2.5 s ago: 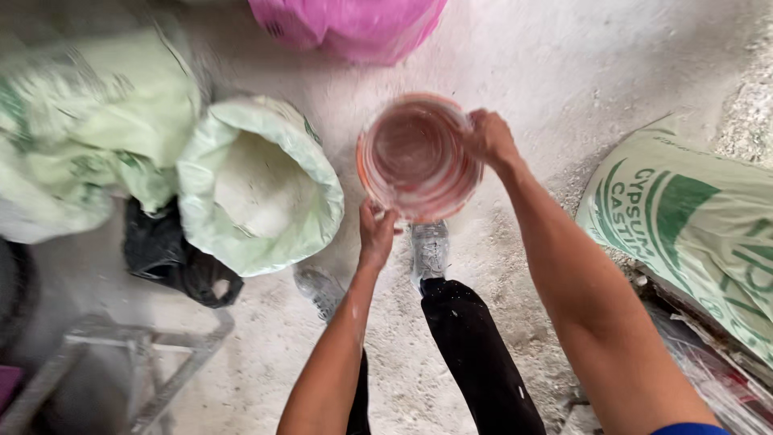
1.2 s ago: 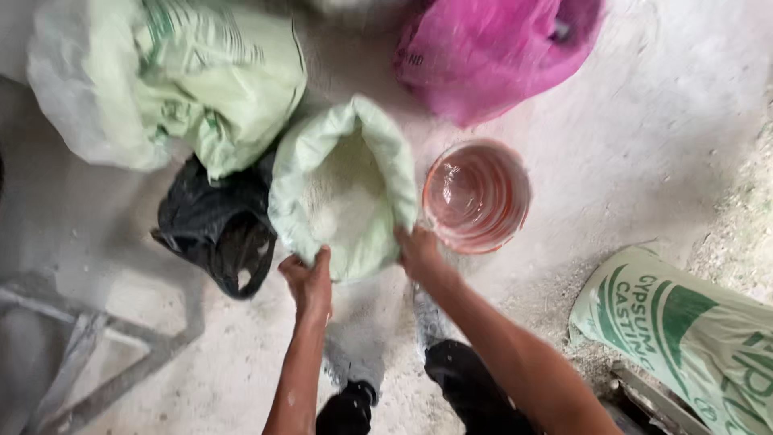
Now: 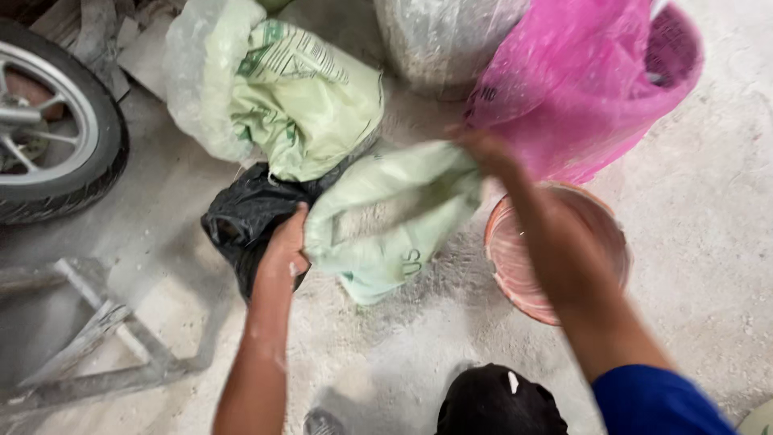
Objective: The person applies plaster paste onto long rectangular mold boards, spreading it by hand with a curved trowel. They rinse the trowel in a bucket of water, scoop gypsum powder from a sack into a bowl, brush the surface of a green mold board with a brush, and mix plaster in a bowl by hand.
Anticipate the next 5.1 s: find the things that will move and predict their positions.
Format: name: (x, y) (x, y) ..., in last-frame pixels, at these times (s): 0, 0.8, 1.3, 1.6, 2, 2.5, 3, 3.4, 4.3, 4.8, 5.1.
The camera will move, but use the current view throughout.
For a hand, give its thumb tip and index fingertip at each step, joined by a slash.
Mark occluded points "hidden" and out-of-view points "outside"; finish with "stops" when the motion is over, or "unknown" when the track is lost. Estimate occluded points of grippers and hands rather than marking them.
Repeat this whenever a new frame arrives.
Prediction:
open light green gypsum sack with rolled rim: (393, 217) (399, 221) (400, 222) (399, 225) (400, 228) stops
left hand: (311, 196)/(333, 207) (380, 267)/(360, 261) (388, 259)/(383, 256) (394, 258)/(388, 255) (411, 256)/(379, 264) (399, 252)/(377, 251) (403, 263)/(377, 257) (413, 270)/(384, 257) (403, 262)/(383, 247) (403, 265)/(387, 251) (403, 268)/(390, 254)
right hand: (439, 144)/(444, 137) (349, 202)/(354, 184) (385, 241)/(376, 246) (412, 211)/(389, 221) (530, 188)/(496, 193) (540, 239)/(567, 240) (390, 221)/(399, 209) (387, 249)/(392, 248) (552, 208)/(510, 206) (543, 247)/(564, 234) (404, 226)/(407, 216)

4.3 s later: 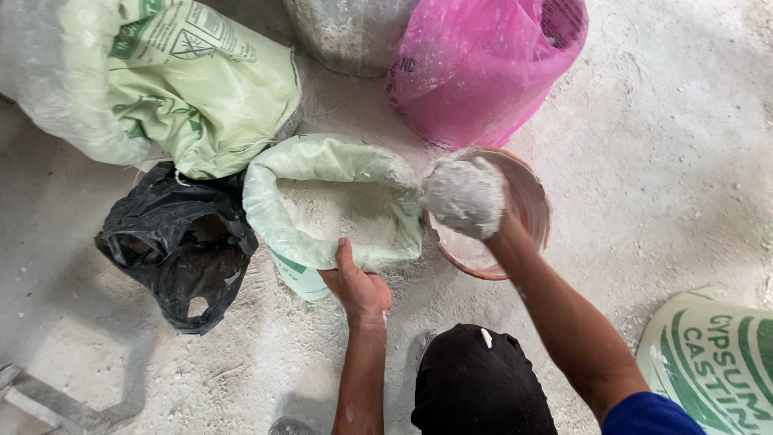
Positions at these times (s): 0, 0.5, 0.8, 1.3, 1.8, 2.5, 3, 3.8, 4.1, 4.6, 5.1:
left hand: (342, 242)/(320, 231) (343, 246)/(324, 235) (343, 248)/(327, 238) (348, 251)/(332, 237) (343, 248)/(327, 238) (360, 246)/(335, 256) (389, 242)/(377, 241) (388, 253)/(378, 242) (383, 253)/(371, 243) (380, 243)/(363, 236) (379, 242)/(363, 236)
right hand: (472, 169)/(435, 173) (469, 208)/(485, 194) (338, 208)/(339, 199) (328, 230)/(327, 227) (359, 187)/(334, 196) (488, 189)/(478, 194) (405, 179)/(408, 182) (328, 221)/(320, 241) (345, 188)/(322, 206) (484, 164)/(458, 168) (475, 205)/(479, 196)

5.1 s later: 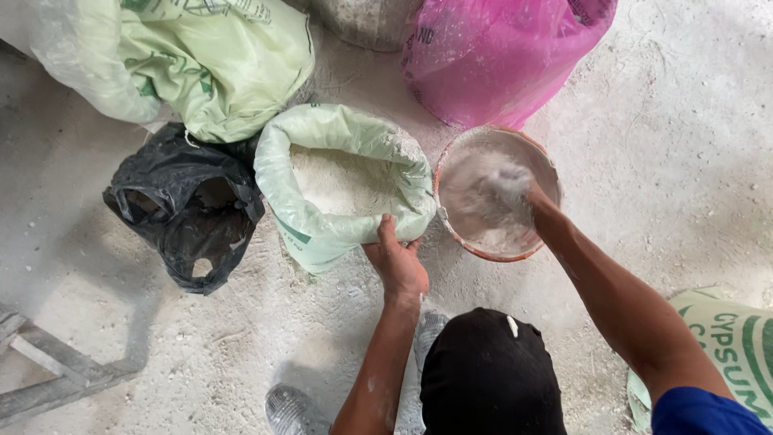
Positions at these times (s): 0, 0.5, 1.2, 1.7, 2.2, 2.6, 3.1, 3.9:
orange plaster-stained bucket: (498, 193) (498, 193) (498, 193) (498, 193) (498, 193) (498, 193) (498, 194) (515, 225)
left hand: (385, 219)/(369, 213) (286, 230)/(292, 231) (97, 157)/(110, 167) (37, 151)/(55, 155) (37, 122)/(54, 123) (205, 75)/(206, 74) (457, 199)/(443, 191) (459, 238)/(441, 223)
right hand: (483, 190)/(488, 182) (497, 156)/(502, 155) (224, 190)/(229, 186) (242, 198)/(244, 194) (241, 206)/(234, 209) (355, 160)/(355, 169) (487, 188)/(491, 187) (555, 189)/(562, 198)

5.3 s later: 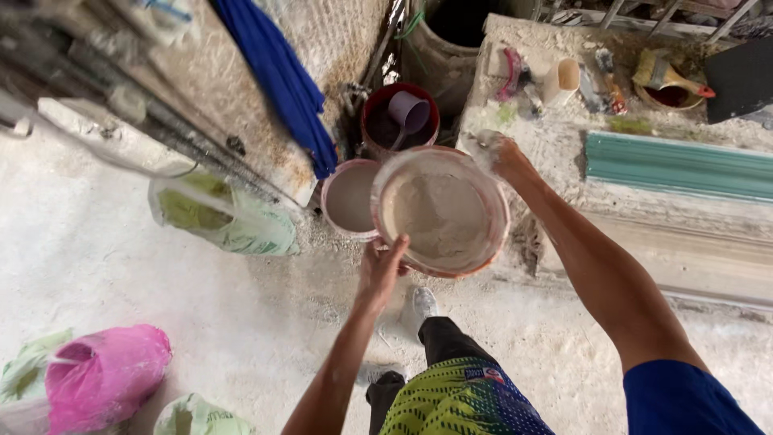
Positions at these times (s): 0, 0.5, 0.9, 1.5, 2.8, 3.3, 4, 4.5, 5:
orange plaster-stained bucket: (440, 211) (490, 203) (481, 207) stops
wide paintbrush with red-tipped wooden handle: (668, 76) (668, 76) (668, 76) (668, 76) (668, 76) (668, 76) (664, 71) (725, 48) (769, 83)
left hand: (405, 238)/(394, 241) (466, 248)/(451, 248) (343, 256)/(352, 257) (331, 279)/(355, 281) (512, 335)/(504, 341) (480, 332)/(470, 330) (516, 360)/(501, 349) (529, 328)/(522, 326) (566, 274)/(560, 270)
right hand: (460, 137)/(473, 153) (499, 132)/(507, 146) (364, 157)/(379, 132) (312, 250)/(318, 229) (755, 270)/(738, 268) (656, 99)/(661, 107) (656, 67)/(666, 72) (702, 50)/(716, 46) outside/(767, 83)

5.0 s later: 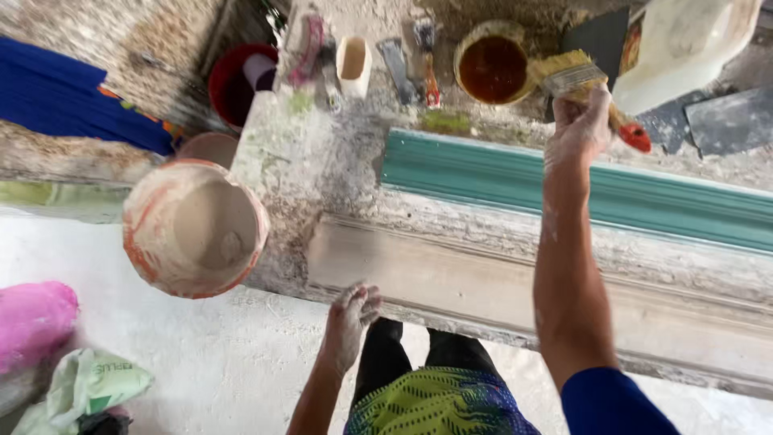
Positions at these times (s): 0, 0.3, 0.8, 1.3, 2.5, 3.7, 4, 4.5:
wide paintbrush with red-tipped wooden handle: (585, 89) (479, 176) (735, 274) outside outside outside outside outside
left hand: (356, 292)/(366, 283) (363, 282)/(371, 272) (428, 273)/(429, 267) (566, 290)/(562, 278) outside outside outside/(762, 199) (684, 209)/(651, 168)
right hand: (603, 87)/(602, 84) (514, 171)/(526, 158) outside/(762, 251) outside outside outside outside outside

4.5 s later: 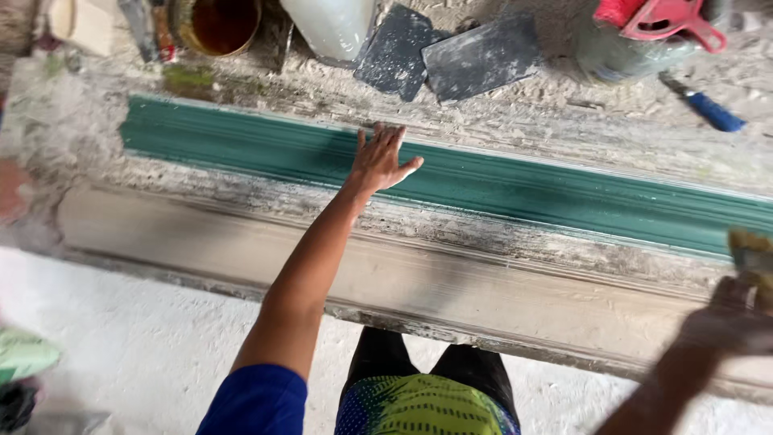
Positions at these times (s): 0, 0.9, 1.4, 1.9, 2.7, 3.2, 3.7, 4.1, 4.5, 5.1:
wide paintbrush with red-tipped wooden handle: (756, 266) outside outside outside outside outside outside (641, 218) (512, 189) outside
left hand: (426, 157)/(403, 116) (467, 177)/(446, 148) (606, 207)/(567, 177) (680, 231)/(647, 205) (709, 265)/(673, 249) (668, 266)/(642, 250) (618, 272)/(598, 256) (539, 246)/(522, 233) (459, 253)/(448, 242) (616, 254)/(597, 239)
right hand: (759, 289)/(747, 266) outside outside outside outside outside outside (622, 228)/(630, 211) (517, 203)/(507, 182) outside

